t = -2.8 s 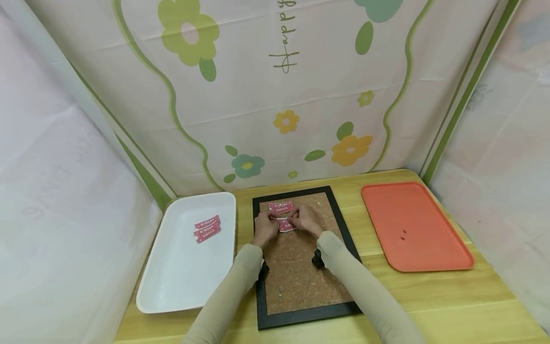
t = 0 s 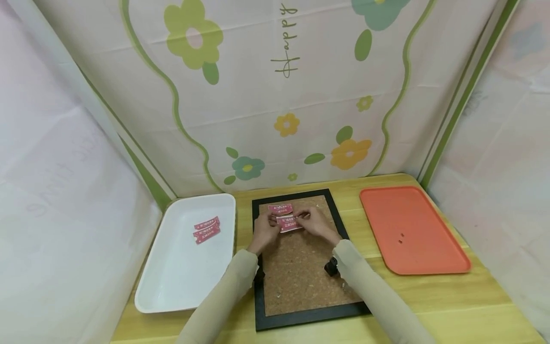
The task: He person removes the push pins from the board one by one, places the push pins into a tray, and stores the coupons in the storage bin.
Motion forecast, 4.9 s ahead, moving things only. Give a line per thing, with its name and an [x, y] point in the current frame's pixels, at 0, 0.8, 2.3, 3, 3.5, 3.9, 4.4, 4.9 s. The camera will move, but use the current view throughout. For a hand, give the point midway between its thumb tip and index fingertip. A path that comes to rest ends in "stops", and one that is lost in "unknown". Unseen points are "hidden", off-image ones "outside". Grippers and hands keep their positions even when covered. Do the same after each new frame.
pink coupon: [289, 224] [278, 216] [222, 215] [211, 224] [210, 233] [207, 236] stops
small metal push pin: [297, 217] [308, 215] [355, 212] [374, 218] [384, 225] [391, 230] stops
left hand: [280, 222] [267, 215] [211, 217] [198, 227] [198, 234] [195, 237] stops
right hand: [296, 219] [309, 216] [357, 213] [377, 220] [387, 226] [393, 231] stops

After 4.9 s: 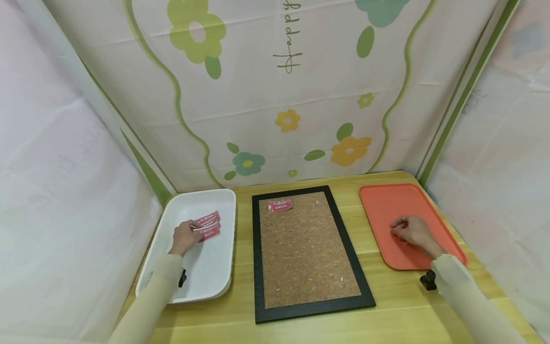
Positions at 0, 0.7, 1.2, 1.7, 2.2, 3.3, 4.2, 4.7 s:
left hand: [198, 234] [195, 224] [211, 207] [233, 198] [248, 193] [266, 199] [271, 201] [271, 203]
right hand: [394, 231] [386, 212] [363, 201] [340, 197] [326, 195] [295, 198] [283, 200] [284, 201]

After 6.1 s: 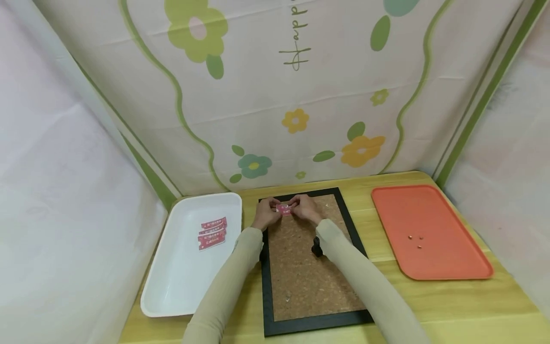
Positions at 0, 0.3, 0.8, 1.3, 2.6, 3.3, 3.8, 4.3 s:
small metal push pin: [287, 205] [288, 205] [288, 205] [287, 204] [286, 205] [288, 206] [294, 205] [301, 201]
left hand: [280, 210] [280, 210] [280, 210] [280, 211] [279, 210] [278, 210] [276, 210] [268, 206]
right hand: [290, 208] [290, 207] [290, 208] [289, 207] [287, 206] [289, 207] [294, 208] [303, 204]

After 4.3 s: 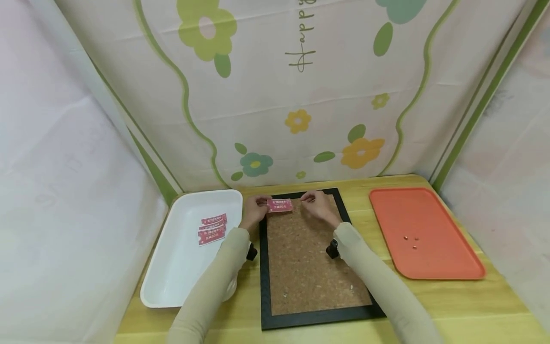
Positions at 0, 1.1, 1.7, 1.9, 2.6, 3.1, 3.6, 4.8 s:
pink coupon: [280, 205] [255, 203] [236, 211] [230, 215] [216, 227] [213, 237] stops
small metal push pin: [301, 200] [327, 199] [348, 201] [356, 204] [378, 210] [387, 216] [393, 221] [401, 227]
left hand: [269, 204] [243, 201] [223, 210] [217, 213] [202, 230] [200, 237] stops
right hand: [303, 202] [328, 200] [350, 203] [359, 205] [380, 212] [389, 218] [397, 224] [405, 229]

